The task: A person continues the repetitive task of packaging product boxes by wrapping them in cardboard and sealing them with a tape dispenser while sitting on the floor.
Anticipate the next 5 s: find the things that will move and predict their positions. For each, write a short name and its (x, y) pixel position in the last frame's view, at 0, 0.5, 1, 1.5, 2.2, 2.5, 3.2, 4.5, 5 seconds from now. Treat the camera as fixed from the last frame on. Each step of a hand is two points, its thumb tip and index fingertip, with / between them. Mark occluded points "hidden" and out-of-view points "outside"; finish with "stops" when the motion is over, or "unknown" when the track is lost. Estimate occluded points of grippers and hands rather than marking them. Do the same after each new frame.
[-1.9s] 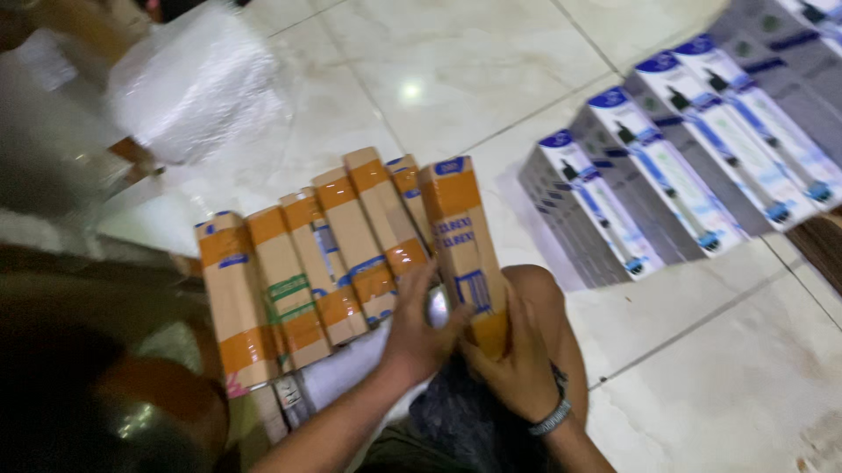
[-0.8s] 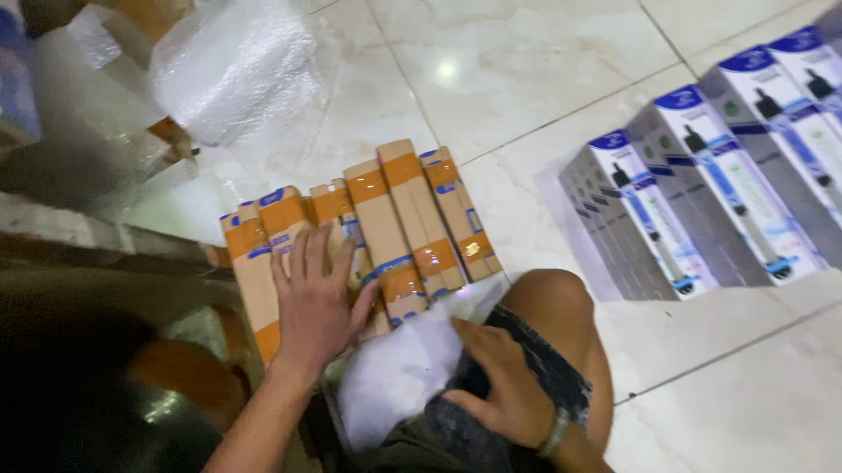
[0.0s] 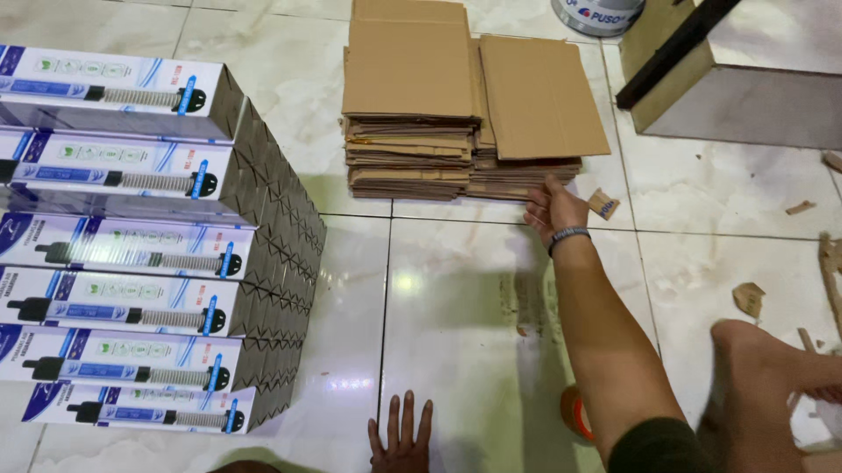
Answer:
cardboard wrapping sheet with blue print: (542, 99) (533, 241) (407, 397) (418, 389) (425, 378) (426, 385) (429, 374) (417, 364) (441, 402)
white and blue aquarium heater box: (125, 246) (125, 246) (125, 246) (206, 323) (395, 418) (398, 415) (398, 400) hidden hidden
orange and blue tape dispenser: (576, 413) (576, 413) (576, 413) (576, 413) (576, 413) (576, 413) (576, 413) (576, 413) (603, 389)
left hand: (406, 439)/(429, 406) (461, 451)/(425, 394) (412, 441)/(417, 437) (416, 444)/(423, 444) (416, 443)/(421, 450) (418, 443)/(422, 451) (423, 439)/(420, 405) (427, 393)/(440, 364) (454, 426)/(446, 398)
right hand: (549, 181)/(544, 194) (535, 325)/(548, 344) (305, 377)/(304, 345) (281, 362)/(278, 338) (437, 460)/(429, 425) (438, 462)/(430, 433) (435, 440)/(432, 404) (449, 424)/(454, 372) (597, 415)/(646, 396)

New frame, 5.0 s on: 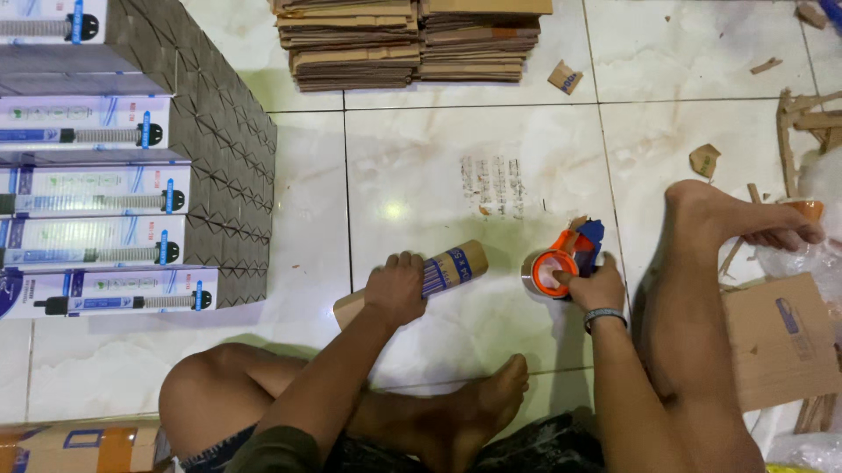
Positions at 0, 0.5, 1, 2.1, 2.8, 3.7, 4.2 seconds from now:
cardboard wrapping sheet with blue print: (410, 285) (412, 281) (401, 256) (411, 268) (390, 238) (419, 291) (417, 288)
orange and blue tape dispenser: (563, 260) (488, 275) (463, 260) (475, 270) (451, 242) (578, 328) (569, 329)
left hand: (423, 305)/(415, 282) (427, 292)/(419, 273) (435, 278)/(432, 215) (441, 281)/(417, 259) (421, 261)/(407, 210) (395, 296)/(355, 241) (460, 310)/(427, 275)
right hand: (556, 281)/(602, 262) (485, 298)/(492, 252) (464, 304)/(470, 280) (480, 312)/(481, 274) (451, 279)/(451, 258) (584, 334)/(595, 301) (572, 331)/(584, 295)

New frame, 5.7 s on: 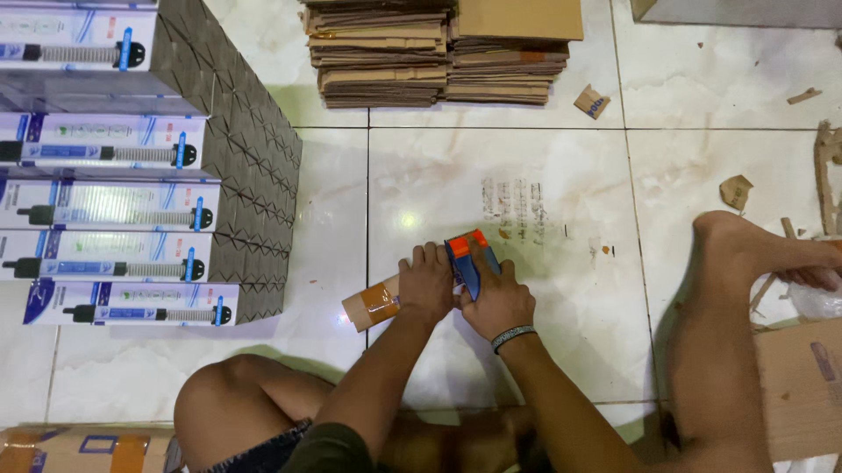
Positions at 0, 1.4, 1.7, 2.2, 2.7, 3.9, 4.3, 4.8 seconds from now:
cardboard wrapping sheet with blue print: (416, 282) (416, 263) (416, 267) (425, 339) (153, 434) hidden hidden hidden
orange and blue tape dispenser: (471, 263) (485, 286) (580, 297) (579, 316) stops
cardboard wrapping sheet with yellow patch: (520, 18) (520, 18) (520, 18) (520, 18) (520, 18) (520, 18) outside (501, 29)
left hand: (458, 307)/(442, 262) (451, 284)/(453, 242) (487, 270)/(450, 228) (407, 262)/(428, 260) outside (378, 445)/(380, 412) (418, 355)/(418, 339) (416, 331)/(420, 325)
right hand: (466, 301)/(474, 251) (489, 323)/(486, 300) (591, 298)/(611, 276) (451, 419)/(468, 330) outside/(228, 412) (403, 251)/(399, 224) (505, 84)/(514, 28) (523, 130)/(506, 114)

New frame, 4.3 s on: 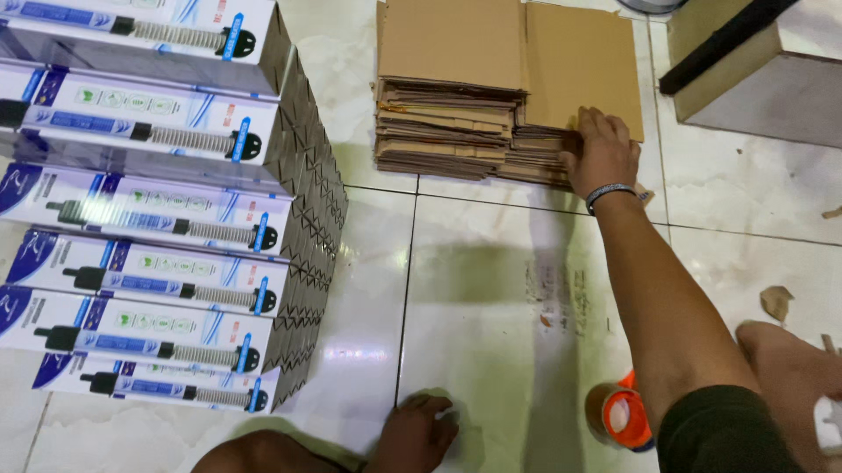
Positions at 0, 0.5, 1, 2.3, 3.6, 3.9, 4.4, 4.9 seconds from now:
cardboard wrapping sheet with yellow patch: (581, 71) (586, 125) (435, 405) (429, 394) (430, 377) (430, 379) (443, 398) (456, 393)
white and blue aquarium heater box: (138, 121) (138, 121) (138, 121) (416, 400) (406, 407) (397, 409) (424, 415) (454, 399)
left hand: (452, 433)/(451, 413) (454, 408)/(457, 400) (423, 410)/(421, 408) (433, 426)/(427, 424) (430, 421)/(429, 428) (431, 416)/(439, 415) (446, 430)/(437, 399) (450, 388)/(438, 385)
right hand: (567, 166)/(584, 117) (590, 217)/(576, 201) (472, 420)/(453, 398) (457, 431)/(450, 380) (447, 435)/(427, 412) (448, 451)/(427, 416) (456, 450)/(445, 408) (431, 453)/(461, 393)

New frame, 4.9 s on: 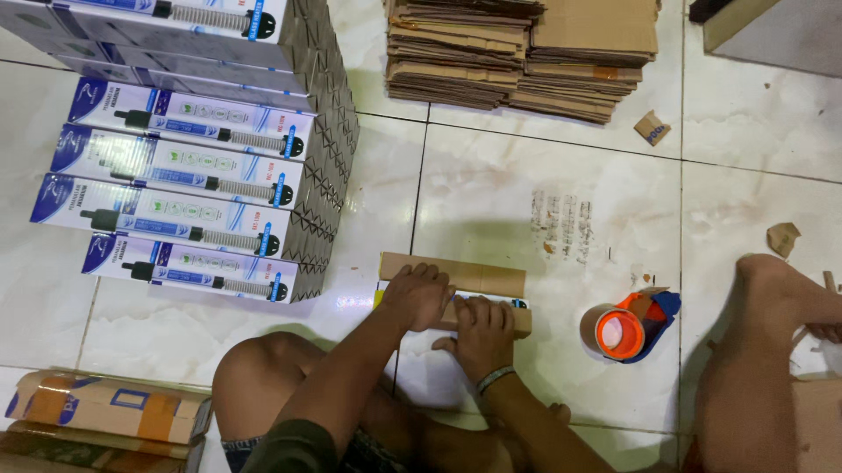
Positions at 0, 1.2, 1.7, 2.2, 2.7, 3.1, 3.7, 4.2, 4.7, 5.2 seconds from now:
orange and blue tape dispenser: (629, 326) (633, 317) (583, 309) (530, 295) (542, 320) (531, 288) (560, 318) (661, 422) (648, 409) (532, 324)
cardboard wrapping sheet with yellow patch: (455, 294) (460, 289) (461, 295) (461, 269) (460, 288) (449, 295) (447, 265) (483, 254) (444, 299) (452, 307)
left hand: (452, 300)/(441, 299) (468, 316)/(464, 295) (474, 309)/(471, 290) (486, 303)/(495, 237) (500, 315)/(488, 282) (496, 320)/(481, 287) (505, 285)/(491, 250) (444, 300)/(408, 269) (464, 323)/(473, 296) (492, 327)/(475, 304)
right hand: (432, 353)/(461, 304) (628, 316)/(705, 306) (565, 327)/(598, 278) (521, 331)/(530, 293) (535, 360)/(539, 315) (516, 320)/(521, 285) (550, 359)/(545, 314) (640, 425)/(660, 378) (629, 418)/(650, 370) (512, 343)/(515, 297)

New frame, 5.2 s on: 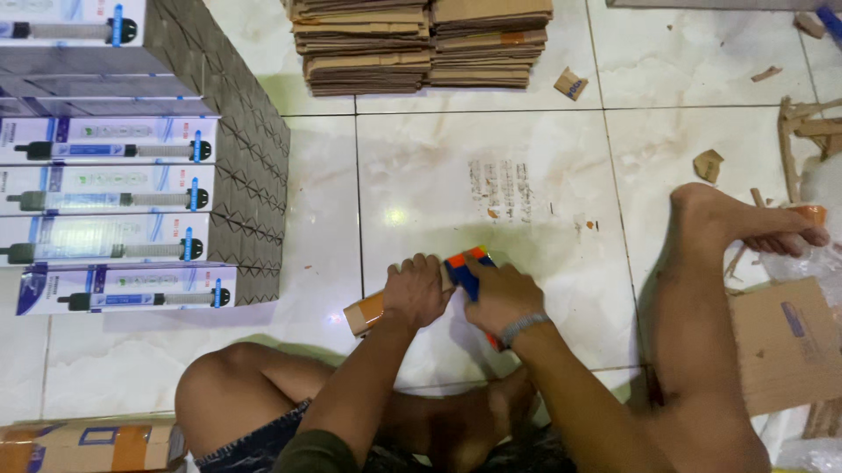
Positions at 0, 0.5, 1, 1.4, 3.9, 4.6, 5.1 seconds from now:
orange and blue tape dispenser: (476, 286) (457, 238) (489, 287) (470, 242) (523, 294) stops
cardboard wrapping sheet with yellow patch: (416, 292) (401, 266) (423, 282) (400, 249) outside hidden hidden
left hand: (451, 301)/(431, 282) (440, 273)/(424, 245) (462, 300)/(452, 276) (433, 266)/(418, 228) unknown
right hand: (466, 310)/(465, 267) (452, 276)/(452, 234) (490, 323)/(488, 282) (468, 286)/(469, 245) (176, 429)/(144, 389) (416, 38)/(409, 6) (425, 48)/(410, 31)

